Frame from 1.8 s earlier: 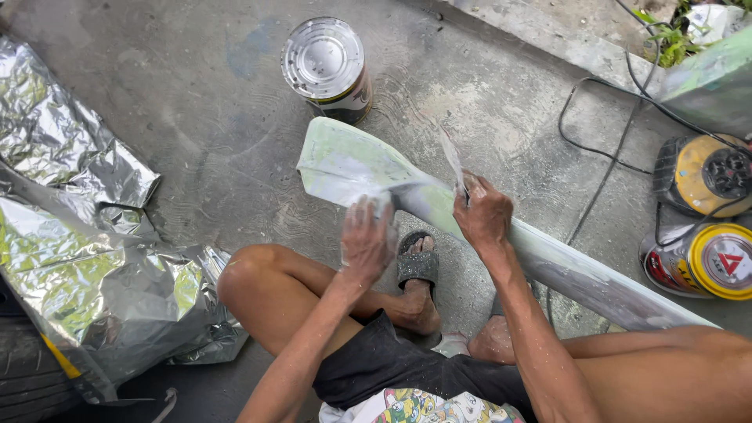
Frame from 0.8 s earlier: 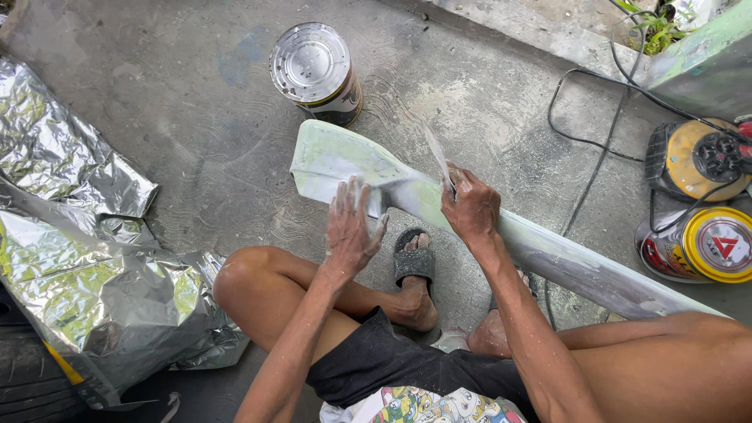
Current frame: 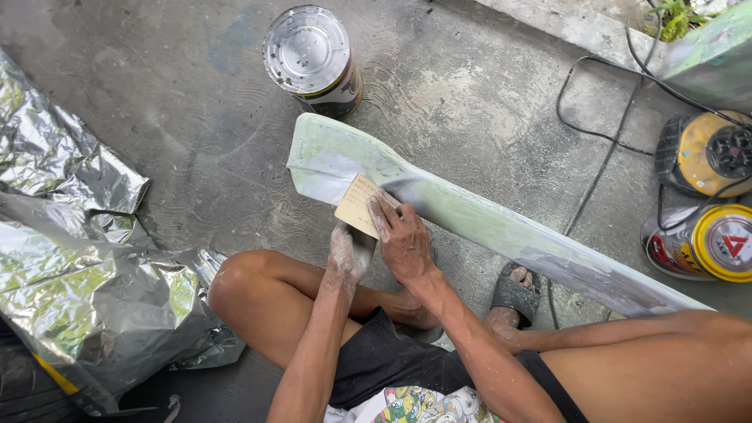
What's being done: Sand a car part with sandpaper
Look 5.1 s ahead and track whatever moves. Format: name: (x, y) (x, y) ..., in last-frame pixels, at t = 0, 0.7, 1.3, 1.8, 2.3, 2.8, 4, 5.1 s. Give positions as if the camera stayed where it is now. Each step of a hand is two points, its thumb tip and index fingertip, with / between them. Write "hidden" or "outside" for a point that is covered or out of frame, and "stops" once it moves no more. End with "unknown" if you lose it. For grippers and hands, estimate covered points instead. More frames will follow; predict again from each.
tan sandpaper sheet: (365, 207) (358, 206) (363, 206) (379, 219) (368, 211) (366, 218) (365, 221) (362, 211)
left hand: (355, 207)/(366, 194) (355, 217)/(366, 207) (357, 217)/(370, 210) (357, 205)/(363, 199) (364, 204)/(374, 198) (362, 223)/(374, 220) (357, 211)/(371, 203) (364, 218)/(379, 214)
right hand: (385, 223)/(374, 205) (376, 218)/(365, 202) (383, 220)/(373, 205) (394, 248)/(385, 214) (385, 224)/(373, 205) (379, 224)/(373, 206) (379, 227)/(370, 208) (373, 220)/(364, 200)

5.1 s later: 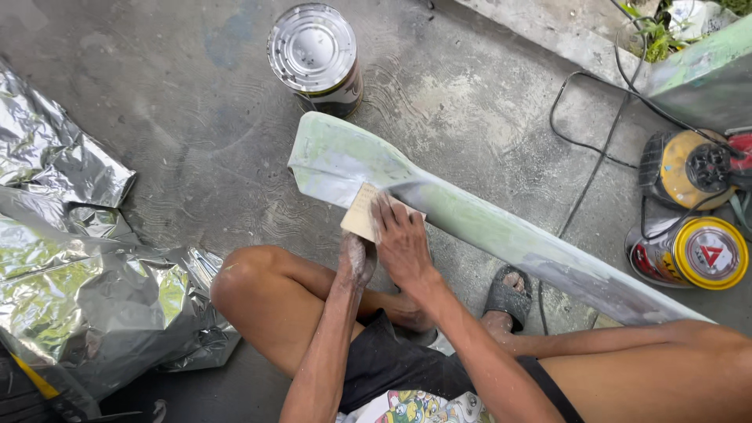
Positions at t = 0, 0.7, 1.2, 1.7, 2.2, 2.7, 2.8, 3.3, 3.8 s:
tan sandpaper sheet: (370, 213) (375, 206) (444, 208) (454, 211) (484, 234) (500, 227) (468, 211) (523, 253) (472, 249)
left hand: (368, 220)/(383, 216) (371, 210)/(375, 199) (383, 200)/(389, 204) (389, 197)/(396, 195) (388, 201)/(394, 199) (387, 198)/(394, 196) (388, 197)/(396, 195) (398, 209)/(401, 217) (457, 264)/(454, 257)
right hand: (381, 222)/(373, 202) (388, 226)/(383, 201) (451, 220)/(432, 199) (454, 214)/(436, 200) (483, 242)/(464, 228) (506, 245)/(491, 231) (466, 225)/(454, 215) (536, 273)/(521, 261) (505, 262)/(505, 248)

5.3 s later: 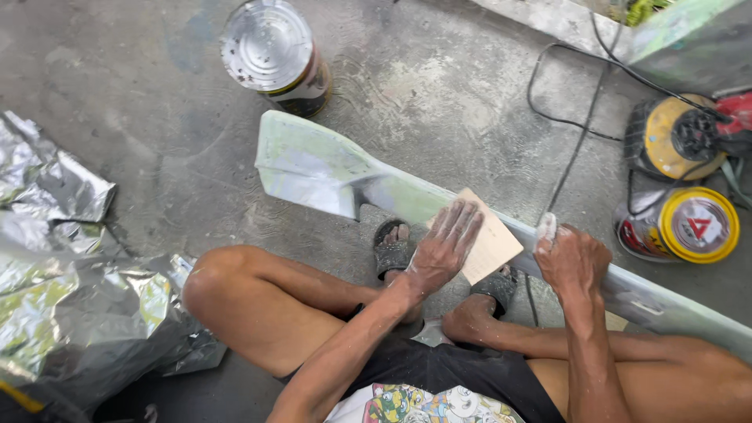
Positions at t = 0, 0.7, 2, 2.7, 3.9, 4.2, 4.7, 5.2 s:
tan sandpaper sheet: (478, 236) (402, 203) (412, 210) (480, 241) (414, 204) (455, 231) (434, 215) (397, 200)
left hand: (470, 239)/(484, 215) (386, 206)/(396, 181) (383, 215)/(400, 191) (466, 243)/(485, 220) (393, 211)/(405, 183) (433, 224)/(456, 207) (406, 216)/(426, 193) (372, 207)/(386, 180)
right hand: (542, 238)/(553, 253) (537, 240)/(553, 244) (537, 239)/(544, 245) stops

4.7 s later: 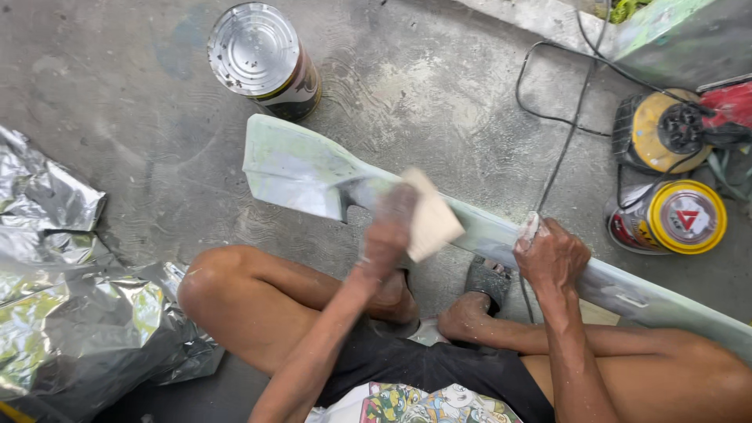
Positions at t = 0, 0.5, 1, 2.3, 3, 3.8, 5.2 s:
tan sandpaper sheet: (424, 215) (387, 202) (392, 200) (448, 227) (466, 221) (392, 184) (450, 240)
left hand: (396, 217)/(415, 194) (362, 210)/(374, 183) (373, 205)/(381, 179) (428, 233)/(443, 204) (442, 225)/(468, 201) (369, 205)/(383, 165) (466, 249)/(452, 224)
right hand: (523, 237)/(535, 239) (522, 238)/(533, 239) (527, 238)/(535, 241) (523, 234)/(532, 242) (523, 240)/(534, 236) (525, 237)/(536, 238) (508, 242)/(508, 215)

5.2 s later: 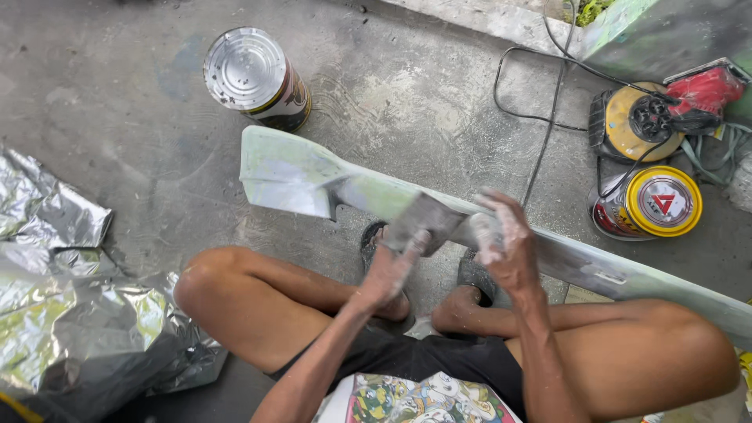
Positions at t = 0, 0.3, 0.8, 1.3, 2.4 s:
tan sandpaper sheet: (424, 224) (410, 236) (414, 208) (398, 197) (463, 231)
left hand: (437, 230)/(428, 212) (402, 228)/(412, 230) (399, 227)/(419, 234) (334, 186)/(357, 185) (338, 189)/(361, 187)
right hand: (478, 225)/(480, 202) (450, 250)/(435, 220) (437, 229)/(443, 233) (402, 222)/(381, 212) (450, 248)/(439, 239)

